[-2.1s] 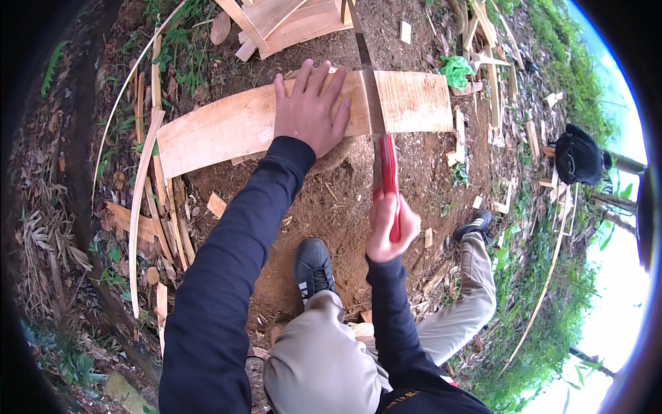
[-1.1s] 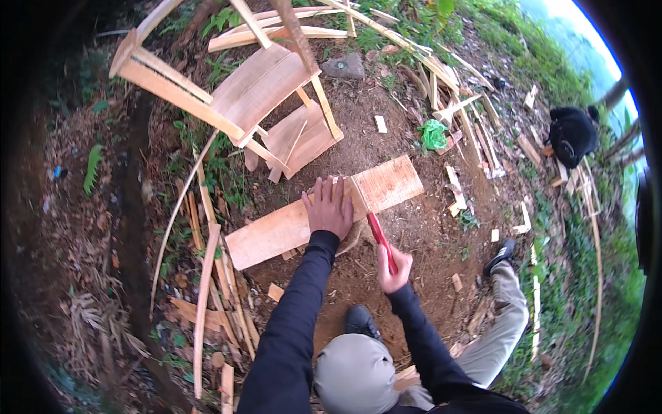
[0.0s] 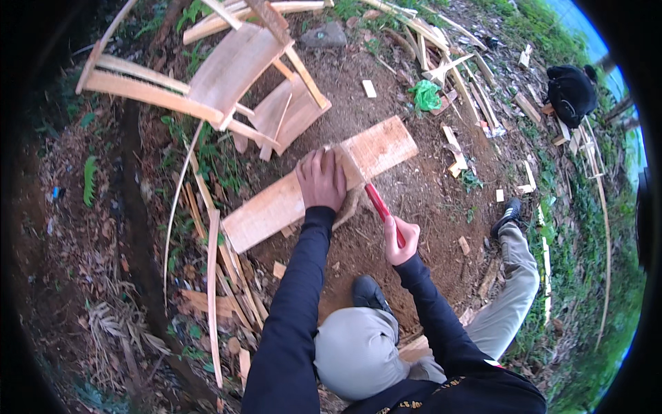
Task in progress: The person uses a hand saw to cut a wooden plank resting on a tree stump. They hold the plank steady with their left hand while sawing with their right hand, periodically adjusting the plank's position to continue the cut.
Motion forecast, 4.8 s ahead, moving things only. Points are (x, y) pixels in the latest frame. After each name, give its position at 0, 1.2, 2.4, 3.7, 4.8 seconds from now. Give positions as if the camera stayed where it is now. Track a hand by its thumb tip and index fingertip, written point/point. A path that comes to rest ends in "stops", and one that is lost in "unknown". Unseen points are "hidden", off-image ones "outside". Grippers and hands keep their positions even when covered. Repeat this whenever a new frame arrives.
hand saw with red handle: (368, 186) (377, 208) (382, 214) (379, 205) (373, 195)
right hand: (388, 220)/(385, 226) (396, 243)/(391, 249) (400, 251)/(396, 261) (398, 241)/(396, 256) (378, 247)/(390, 247)

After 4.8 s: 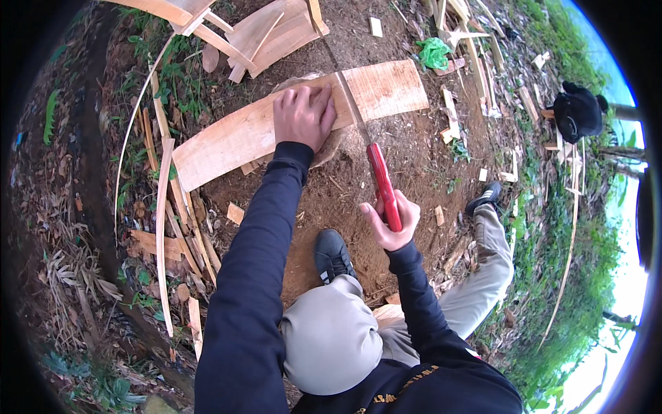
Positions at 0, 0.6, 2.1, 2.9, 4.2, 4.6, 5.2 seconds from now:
hand saw with red handle: (368, 143) (372, 140) (363, 135) (363, 128) (373, 165) (372, 158) (366, 128)
right hand: (363, 206)/(377, 208) (379, 193)/(382, 200) (379, 182)/(376, 193) (380, 180)/(377, 194) (388, 210)/(380, 224) (386, 205)/(380, 219) (384, 179)/(378, 194)

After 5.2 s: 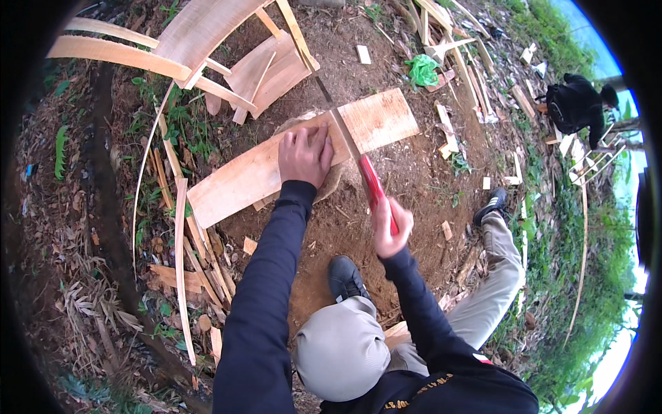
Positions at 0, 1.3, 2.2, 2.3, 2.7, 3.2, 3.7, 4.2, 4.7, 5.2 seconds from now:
hand saw with red handle: (360, 158) (373, 199) (364, 179) (349, 154) (348, 160) (372, 201) (375, 198) (356, 151) (356, 170) (366, 198)
right hand: (382, 204)/(378, 218) (387, 239)/(382, 243) (379, 222)/(377, 233) (369, 198)/(367, 212) (366, 204)/(363, 211) (388, 240)/(383, 253) (391, 245)/(387, 255) (374, 193)/(373, 209) (373, 213)/(370, 226) (383, 239)/(378, 252)

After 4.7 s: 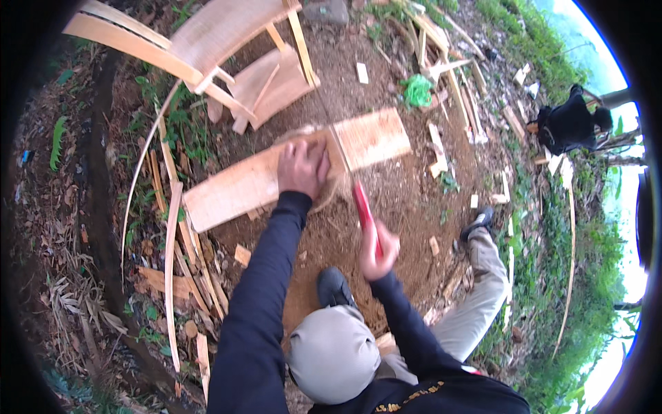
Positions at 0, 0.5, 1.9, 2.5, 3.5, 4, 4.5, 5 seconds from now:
hand saw with red handle: (355, 183) (363, 210) (349, 160) (368, 219) (354, 174) (354, 173) (362, 196) (372, 213)
right hand: (369, 225)/(365, 237) (377, 250)/(371, 263) (362, 201)/(359, 209) (379, 258)/(373, 263) (365, 217)/(364, 228) (367, 218)/(366, 232) (376, 238)/(374, 252) (385, 255)/(379, 266)

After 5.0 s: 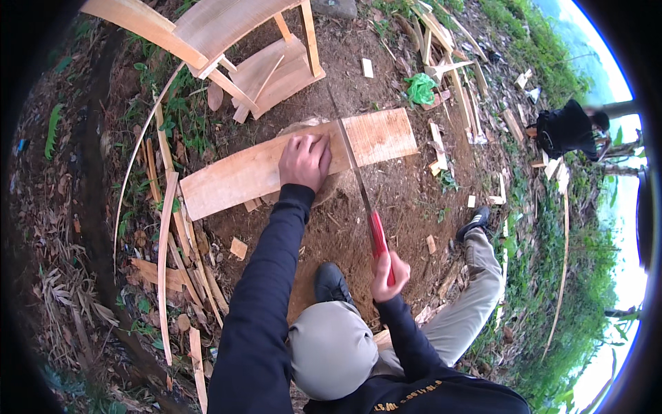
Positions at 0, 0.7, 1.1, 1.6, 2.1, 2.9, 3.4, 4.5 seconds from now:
hand saw with red handle: (370, 210) (367, 216) (370, 219) (360, 185) (353, 163) (355, 169) (368, 219) (352, 153)
right hand: (383, 252)/(376, 263) (376, 257)/(371, 270) (379, 259)/(373, 269) (373, 230)/(366, 242) (367, 204)/(365, 222) (369, 209)/(363, 226) (385, 259)/(374, 267) (363, 200)/(358, 209)

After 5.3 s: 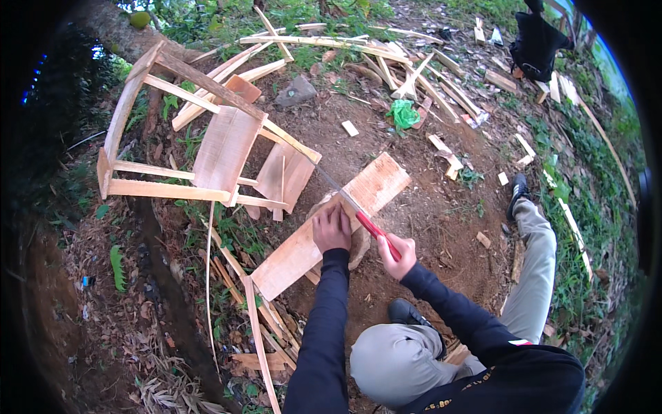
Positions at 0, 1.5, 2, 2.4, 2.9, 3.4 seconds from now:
hand saw with red handle: (359, 213) (487, 175) (491, 200) (483, 205) (487, 203) (484, 199)
wide light wooden plank: (332, 225) (340, 219) (314, 213) (311, 219) (321, 221) (339, 220)
left hand: (341, 213)/(338, 208) (299, 261)/(262, 232) (280, 272)/(260, 227) (281, 273)/(264, 225) (281, 281)/(269, 233) (292, 280)/(273, 239)
right hand: (381, 242)/(379, 240) (516, 209)/(509, 227) (518, 225)/(511, 242) (512, 228)/(506, 244) (515, 229)/(508, 244) (502, 230)/(500, 240)

